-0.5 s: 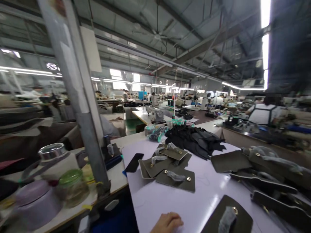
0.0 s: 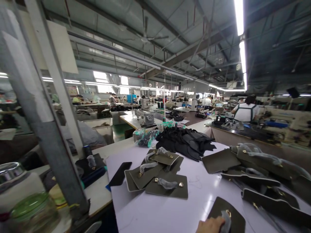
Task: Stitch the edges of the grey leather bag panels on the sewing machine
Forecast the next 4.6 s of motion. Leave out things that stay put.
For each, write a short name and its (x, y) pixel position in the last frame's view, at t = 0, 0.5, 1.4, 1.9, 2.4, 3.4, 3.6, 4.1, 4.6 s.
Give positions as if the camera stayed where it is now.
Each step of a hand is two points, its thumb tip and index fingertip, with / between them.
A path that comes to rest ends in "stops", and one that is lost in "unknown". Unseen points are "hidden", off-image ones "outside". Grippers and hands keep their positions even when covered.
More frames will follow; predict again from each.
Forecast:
grey leather bag panel with wrapped handle: (226, 219) (248, 232) outside (296, 232) (296, 232) outside outside outside outside
left hand: outside/(227, 226) (244, 223)/(230, 200) unknown

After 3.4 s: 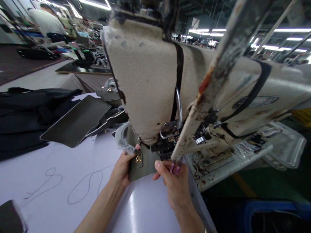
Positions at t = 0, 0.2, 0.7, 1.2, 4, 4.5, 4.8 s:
grey leather bag panel with wrapped handle: (140, 157) (140, 157) (141, 159) (138, 157) (145, 163) stops
left hand: (141, 148)/(141, 143) (142, 149)/(142, 144) (143, 148)/(143, 144) (124, 148)/(134, 143) (150, 153)/(149, 148) stops

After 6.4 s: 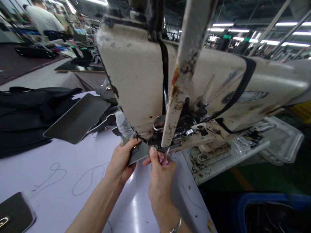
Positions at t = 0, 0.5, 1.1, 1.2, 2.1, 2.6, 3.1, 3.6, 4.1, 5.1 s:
grey leather bag panel with wrapped handle: (136, 148) (135, 148) (126, 144) (124, 146) (99, 180) (101, 180) (124, 173) (119, 174) (119, 173) (110, 172)
pink thread snips: (165, 159) (159, 157) (160, 157) (160, 157) (165, 164) (168, 157) (169, 156) (174, 159) (179, 171) (177, 172)
left hand: (142, 140)/(138, 137) (140, 139)/(136, 137) (129, 149)/(131, 144) (129, 152)/(130, 146) (130, 171)/(120, 166) (135, 166)/(123, 160) (131, 205)/(133, 207) (144, 161)/(143, 137) (142, 158)/(141, 141) (152, 154)/(147, 148)
right hand: (153, 148)/(145, 163) (149, 148)/(144, 160) (150, 148)/(149, 163) (150, 149)/(149, 163) (155, 157)/(162, 175) (156, 152)/(164, 165) (156, 150)/(165, 164) (161, 151)/(165, 164) (164, 166)/(157, 166) (160, 166)/(156, 181)

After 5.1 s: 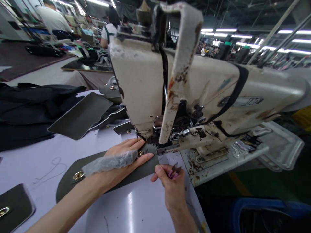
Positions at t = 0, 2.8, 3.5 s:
grey leather bag panel with wrapped handle: (109, 168) (118, 179) (153, 184)
pink thread snips: (174, 172) (157, 158) (169, 154)
left hand: (151, 153)/(146, 147) (146, 145)/(143, 152) (148, 150)/(135, 147)
right hand: (158, 165)/(153, 180) (148, 147)/(143, 159) (153, 152)/(155, 159)

